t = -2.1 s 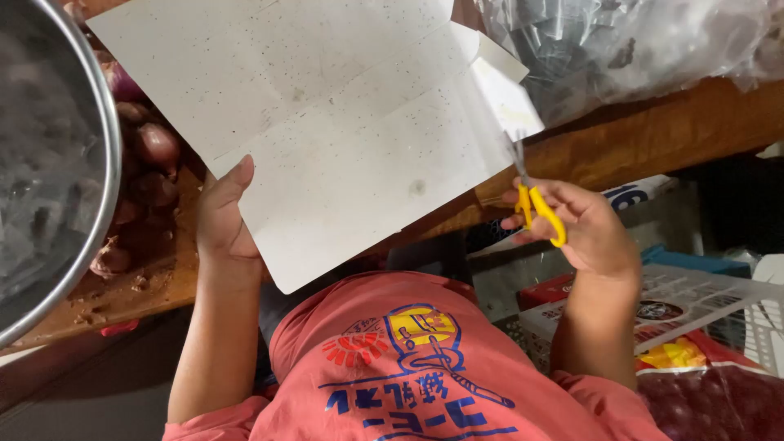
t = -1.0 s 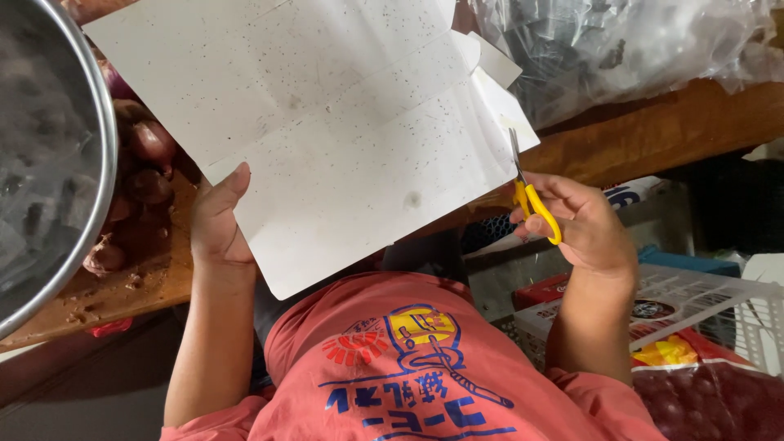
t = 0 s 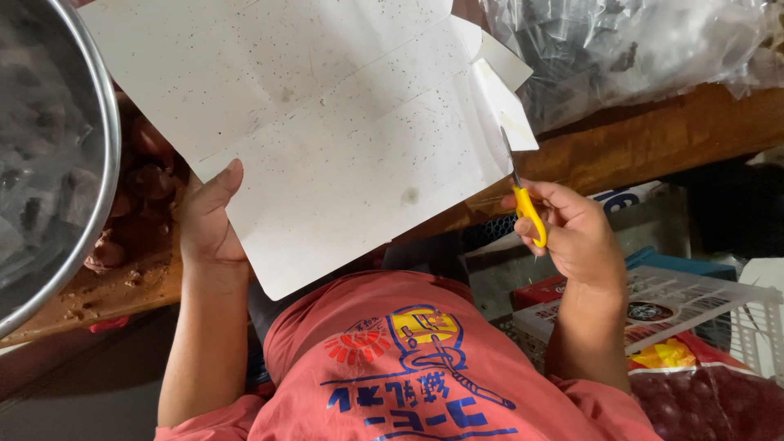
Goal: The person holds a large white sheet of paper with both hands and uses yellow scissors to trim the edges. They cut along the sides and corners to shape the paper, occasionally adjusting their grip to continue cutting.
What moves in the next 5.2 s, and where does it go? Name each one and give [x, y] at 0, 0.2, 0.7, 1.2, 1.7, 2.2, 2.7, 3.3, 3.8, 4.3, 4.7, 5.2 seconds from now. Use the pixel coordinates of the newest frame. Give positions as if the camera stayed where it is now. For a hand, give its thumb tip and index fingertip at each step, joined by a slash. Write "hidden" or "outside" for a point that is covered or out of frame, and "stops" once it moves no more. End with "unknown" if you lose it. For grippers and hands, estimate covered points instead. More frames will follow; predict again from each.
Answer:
large white cardboard sheet: [316, 108] [316, 110] [313, 110] [318, 112] [323, 114] [324, 112] [325, 117] [339, 124] [339, 120] [346, 116] [345, 123] [338, 121]
yellow-handled scissors: [521, 191] [521, 195] [518, 198] [519, 198] [525, 200] [522, 191] [525, 204] [528, 196] [533, 191] [533, 182] [531, 176] [512, 145]
left hand: [237, 160]/[223, 126] [238, 162]/[227, 130] [236, 163]/[223, 131] [242, 166]/[232, 134] [248, 168]/[238, 141] [249, 167]/[238, 140] [252, 171]/[246, 148] [268, 176]/[257, 149] [266, 171]/[260, 144] [270, 164]/[267, 146] [270, 170]/[265, 153] [263, 164]/[257, 149]
right hand: [516, 227]/[517, 184] [516, 229]/[513, 189] [517, 232]/[511, 203] [518, 232]/[513, 201] [519, 231]/[507, 198] [516, 222]/[514, 194] [514, 229]/[512, 202] [517, 231]/[515, 206] [524, 229]/[527, 212] [523, 223]/[524, 201] [499, 193]/[506, 180] [492, 170]/[499, 164]

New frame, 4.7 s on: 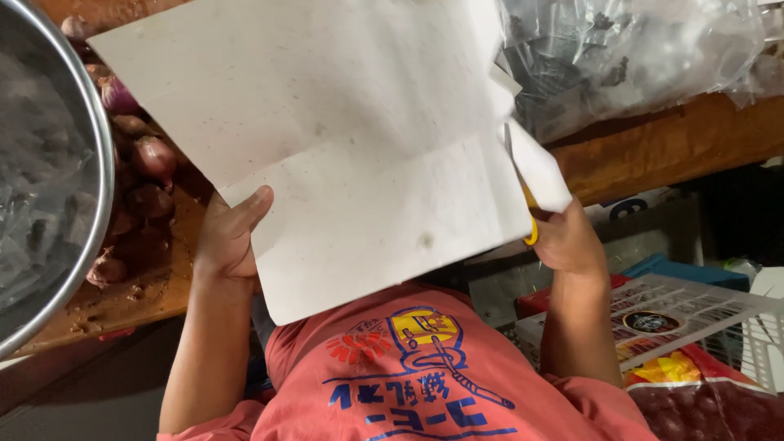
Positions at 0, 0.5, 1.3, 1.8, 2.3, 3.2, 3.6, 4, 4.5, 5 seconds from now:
large white cardboard sheet: [336, 142] [329, 140] [322, 149] [318, 163] [317, 183] [312, 193] [289, 196] [285, 206] [294, 211] [288, 215]
yellow-handled scissors: [524, 190] [505, 159] [474, 110] [466, 118] [468, 150] [474, 170] [465, 178] [459, 183] [436, 117] [446, 162]
left hand: [263, 189]/[257, 173] [255, 184]/[250, 169] [251, 196]/[246, 183] [250, 206]/[248, 194] [245, 225]/[244, 205] [217, 248]/[235, 214] [187, 263]/[211, 214] [192, 236]/[201, 215] [203, 244]/[202, 221] [209, 250]/[211, 235]
right hand: [493, 208]/[499, 194] [484, 185]/[492, 178] [480, 185]/[479, 166] [457, 183]/[458, 166] [457, 176]/[454, 165] [465, 192]/[456, 166] [449, 192]/[440, 168] [441, 209]/[431, 178] [428, 211]/[420, 186] [432, 197]/[423, 173]

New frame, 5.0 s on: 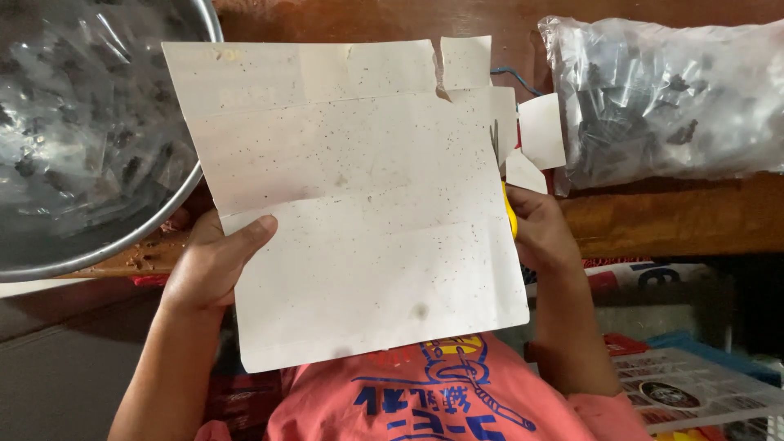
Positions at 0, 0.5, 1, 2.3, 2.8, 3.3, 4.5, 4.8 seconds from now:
large white cardboard sheet: [355, 198] [354, 201] [359, 214] [356, 208] [420, 89] [350, 89] [487, 159] [482, 147]
yellow-handled scissors: [503, 184] [501, 166] [498, 149] [523, 157] [578, 157] [553, 202] [619, 200] [636, 200]
left hand: [282, 215]/[284, 202] [276, 216]/[279, 206] [279, 228]/[285, 212] [278, 217]/[278, 203] [245, 233]/[298, 123] [324, 154]/[316, 144] [393, 160]/[392, 122] [390, 161]/[386, 133]
right hand: [484, 214]/[478, 191] [475, 215]/[475, 196] [477, 212]/[479, 190] [507, 170]/[496, 158] [549, 155]/[566, 148] [528, 224]/[546, 183] [582, 231]/[587, 209] [614, 220]/[636, 185]

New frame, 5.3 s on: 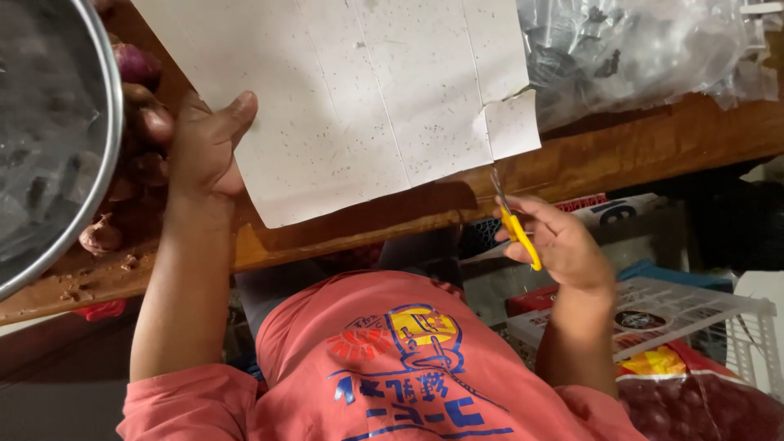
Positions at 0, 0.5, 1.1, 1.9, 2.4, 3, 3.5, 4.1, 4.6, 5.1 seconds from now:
large white cardboard sheet: [355, 80] [351, 78] [338, 80] [328, 88] [329, 88] [332, 98] [334, 104] [318, 102] stops
yellow-handled scissors: [510, 218] [498, 200] [488, 192] [475, 189] [477, 190] [481, 194] [480, 206] [468, 191] [471, 189] [473, 186]
left hand: [245, 94]/[239, 73] [248, 94]/[242, 75] [239, 101]/[225, 80] [232, 112]/[220, 89] [239, 114]/[224, 90] [248, 117]/[227, 91] [254, 126]/[234, 95] [236, 122]/[217, 93] [235, 117]/[212, 88] [239, 127]/[222, 96]
right hand: [507, 256]/[507, 203] [490, 233]/[493, 184] [480, 227]/[482, 176] [468, 224]/[472, 175] [465, 227]/[474, 174] [470, 223]/[478, 173] [468, 217]/[481, 169] [458, 219]/[463, 167] [460, 217]/[467, 165] [456, 219]/[462, 176]

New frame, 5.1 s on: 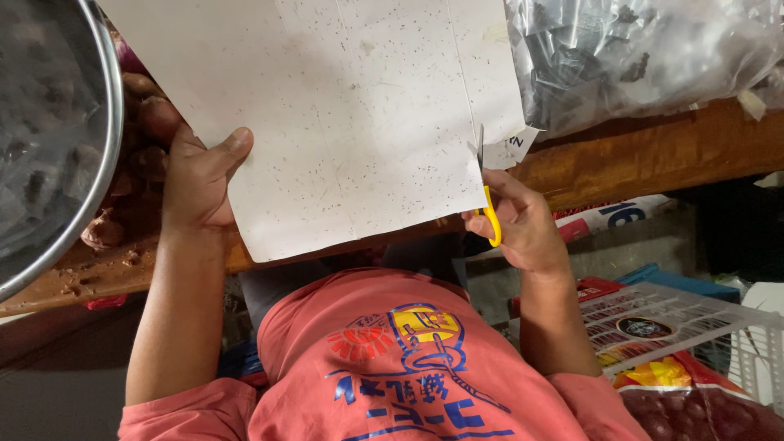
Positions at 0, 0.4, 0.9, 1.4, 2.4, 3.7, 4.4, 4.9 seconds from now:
large white cardboard sheet: [331, 103] [327, 103] [333, 110] [340, 116] [333, 123] [338, 143] [342, 153] [337, 161]
yellow-handled scissors: [486, 192] [482, 190] [485, 193] [487, 163] [483, 175] [476, 130] [477, 118] [472, 140]
left hand: [246, 125]/[229, 92] [242, 127]/[232, 97] [251, 136]/[241, 115] [260, 138]/[252, 131] [267, 153]/[264, 148] [274, 167]/[275, 178] [272, 183]/[272, 169] [264, 192]/[259, 177]
right hand: [467, 225]/[475, 181] [468, 225]/[475, 179] [462, 228]/[472, 181] [467, 213]/[473, 174] [464, 208]/[476, 165] [458, 204]/[460, 164] [446, 202]/[453, 150] [440, 197]/[446, 152]

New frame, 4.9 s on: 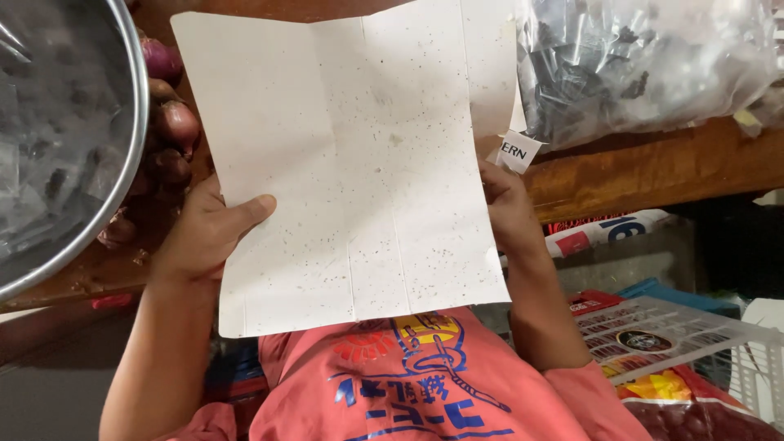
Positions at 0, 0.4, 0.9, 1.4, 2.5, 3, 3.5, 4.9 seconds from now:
large white cardboard sheet: [349, 169] [339, 164] [336, 168] [335, 174] [334, 185] [335, 195] [336, 209] [304, 160]
yellow-handled scissors: [479, 152] [475, 167] [465, 151] [461, 125] [453, 98] [453, 89] [457, 85] [466, 109]
left hand: [279, 197]/[274, 183] [270, 190]/[263, 175] [271, 198]/[266, 194] [265, 199]/[265, 189] [247, 215]/[265, 195] [248, 223]/[266, 203] [248, 233]/[267, 215] [227, 205]/[239, 179]
right hand: [447, 206]/[453, 163] [458, 201]/[460, 152] [447, 188]/[460, 131] [447, 177]/[456, 126] [434, 172]/[436, 129] [435, 171]/[439, 130] [430, 171]/[434, 128] [449, 132]/[451, 117]

